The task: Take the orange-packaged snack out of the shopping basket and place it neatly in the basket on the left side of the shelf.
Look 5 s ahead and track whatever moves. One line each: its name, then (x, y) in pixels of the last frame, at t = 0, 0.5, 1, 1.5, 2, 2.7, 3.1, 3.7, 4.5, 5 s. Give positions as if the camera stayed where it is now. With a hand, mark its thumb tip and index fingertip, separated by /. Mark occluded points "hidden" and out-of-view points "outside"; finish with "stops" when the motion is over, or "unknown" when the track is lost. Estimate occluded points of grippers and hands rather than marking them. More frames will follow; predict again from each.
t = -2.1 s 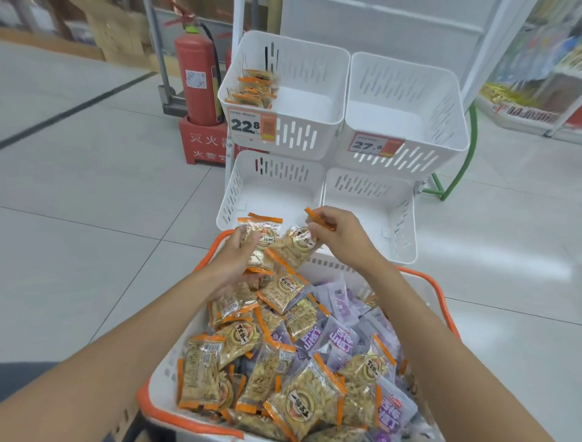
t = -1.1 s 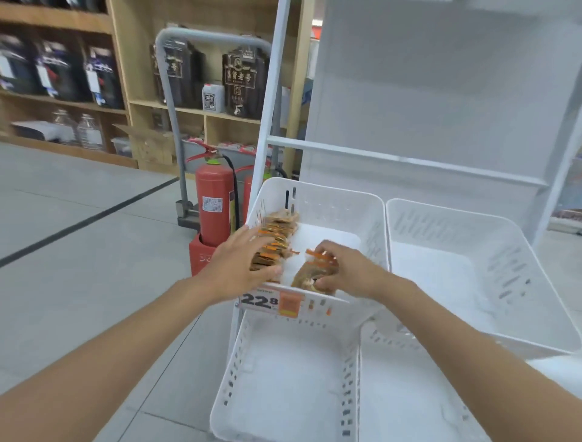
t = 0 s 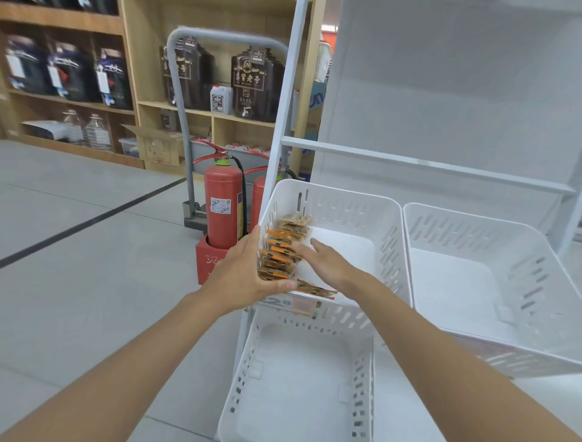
left hand: (300, 282)/(276, 227) outside outside outside outside outside outside outside outside outside
right hand: (295, 241)/(294, 239) outside outside outside outside outside outside outside outside outside

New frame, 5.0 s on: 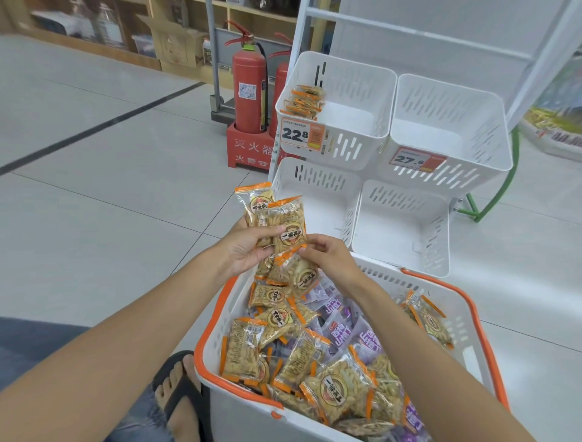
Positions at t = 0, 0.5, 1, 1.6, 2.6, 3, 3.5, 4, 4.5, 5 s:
bunch of orange-edged snack packets: (280, 224) (265, 213) (309, 208) (347, 88) (317, 127) (322, 120) stops
bunch of orange-edged snack packets: hidden hidden hidden hidden hidden hidden hidden (303, 250) (259, 247) (281, 255)
left hand: (286, 234)/(278, 214) (278, 234)/(274, 211) (318, 218)/(312, 205) (341, 109)/(330, 85) (308, 111)/(312, 105) (310, 124)/(315, 123) (270, 262)/(278, 259) (307, 272)/(303, 265) (263, 232)/(261, 232) (286, 248)/(286, 240)
right hand: (301, 253)/(295, 242) (336, 215)/(335, 202) (323, 196)/(318, 207) (348, 93)/(352, 74) (315, 123)/(315, 119) (337, 121)/(336, 111) (286, 319)/(297, 296) (308, 246)/(307, 250) (279, 304)/(285, 302) (303, 235)/(306, 239)

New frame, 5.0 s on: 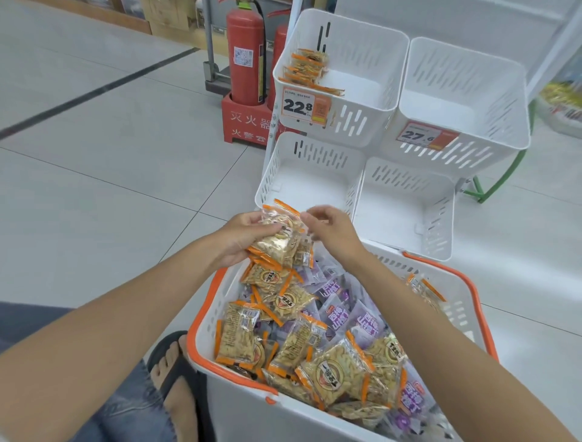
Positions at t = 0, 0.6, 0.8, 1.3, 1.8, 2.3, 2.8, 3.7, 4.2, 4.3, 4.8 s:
bunch of orange-edged snack packets: (277, 237) (263, 221) (285, 211) (301, 178) (358, 42) (333, 79) stops
left hand: (283, 231)/(283, 222) (272, 213)/(263, 212) (276, 197)/(277, 199) (318, 191)/(303, 176) (360, 60)/(346, 18) (316, 77)/(313, 48) (318, 70)/(328, 59) (325, 71)/(325, 67) (321, 73)/(325, 63) (324, 82)/(327, 74) (299, 243)/(302, 238)
right hand: (301, 216)/(304, 221) (323, 223)/(319, 208) (306, 214)/(310, 220) (312, 178)/(321, 179) (356, 51)/(357, 34) (323, 83)/(325, 84) (325, 68)/(338, 64) (324, 83)/(318, 83) (330, 80)/(342, 64) (337, 87)/(343, 70) (328, 287)/(329, 263)

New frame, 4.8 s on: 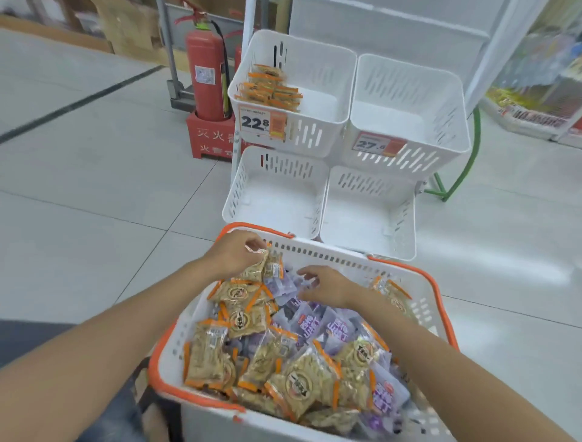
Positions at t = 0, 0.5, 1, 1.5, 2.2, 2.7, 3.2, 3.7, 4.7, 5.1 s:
bunch of orange-edged snack packets: hidden (278, 292) (275, 282) (267, 269) (222, 247) (259, 207) (313, 51) (284, 85) stops
left hand: (263, 255)/(267, 250) (279, 270)/(268, 283) (283, 288)/(262, 265) (276, 278)/(262, 250) (226, 246)/(221, 237) (268, 234)/(262, 207) (286, 80)/(280, 56) (274, 94)/(267, 69) (259, 203)/(252, 195) (216, 271)/(214, 261)
right hand: (296, 296)/(297, 273) (290, 278)/(300, 285) (309, 364)/(328, 357) (296, 277)/(294, 280) (255, 314)/(257, 289) (267, 200)/(279, 195) (317, 51)/(319, 49) (285, 81)/(284, 82) (277, 204)/(275, 194) (240, 313)/(239, 293)

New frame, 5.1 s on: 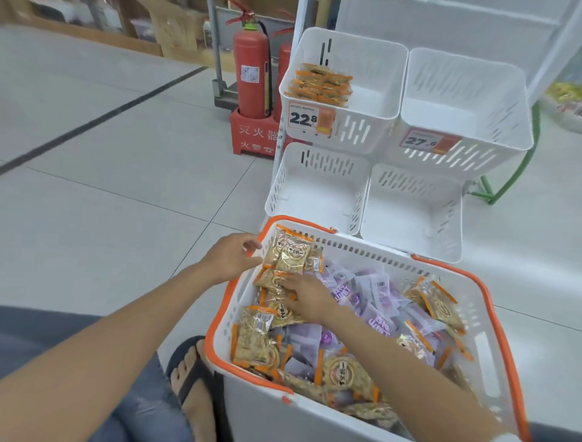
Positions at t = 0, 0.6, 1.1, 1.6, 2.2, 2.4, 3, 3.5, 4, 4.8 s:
bunch of orange-edged snack packets: (289, 252) (270, 245) (270, 230) (307, 166) (363, 44) (339, 71) (340, 68) (340, 70) (335, 71) (329, 74)
left hand: (264, 260)/(261, 251) (270, 246)/(267, 238) (288, 219)/(284, 225) (317, 169)/(314, 145) (321, 74)/(319, 55) (319, 75)/(318, 60) (318, 77)/(315, 62) (315, 79)/(326, 68) (309, 71)/(317, 74) (313, 74)/(315, 63)
right hand: (282, 302)/(281, 284) (296, 272)/(293, 257) (281, 237)/(275, 236) (315, 165)/(323, 133) (369, 46)/(365, 41) (333, 77)/(337, 74) (335, 65)/(337, 65) (340, 87)/(339, 62) (333, 82)/(333, 73) (318, 70)/(326, 71)

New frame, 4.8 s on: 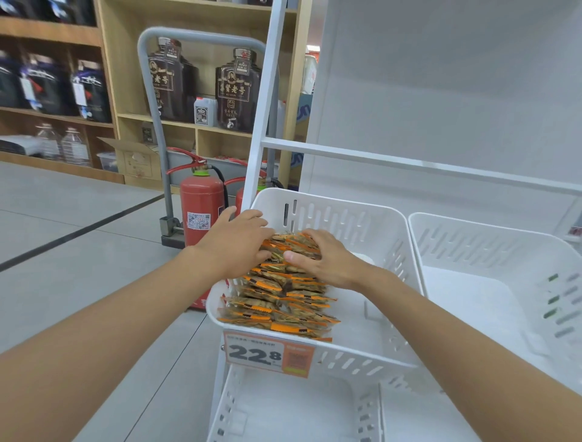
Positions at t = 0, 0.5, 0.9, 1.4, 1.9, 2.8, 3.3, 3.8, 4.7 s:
bunch of orange-edged snack packets: (298, 246) (315, 252) stops
bunch of orange-edged snack packets: hidden hidden outside outside outside outside (380, 295) (353, 333) (354, 346)
orange-edged snack packet: hidden hidden (343, 272) (343, 272) (343, 272) (343, 272) (343, 272) (343, 272) (340, 258)
left hand: (274, 248)/(277, 229) (300, 320)/(306, 303) outside outside outside outside (306, 308)/(309, 291) (306, 308)/(309, 307) (291, 255)/(292, 225)
right hand: (280, 252)/(293, 237) (355, 332)/(343, 302) outside outside outside outside (392, 300)/(399, 281) (346, 336)/(344, 332) (360, 261)/(356, 265)

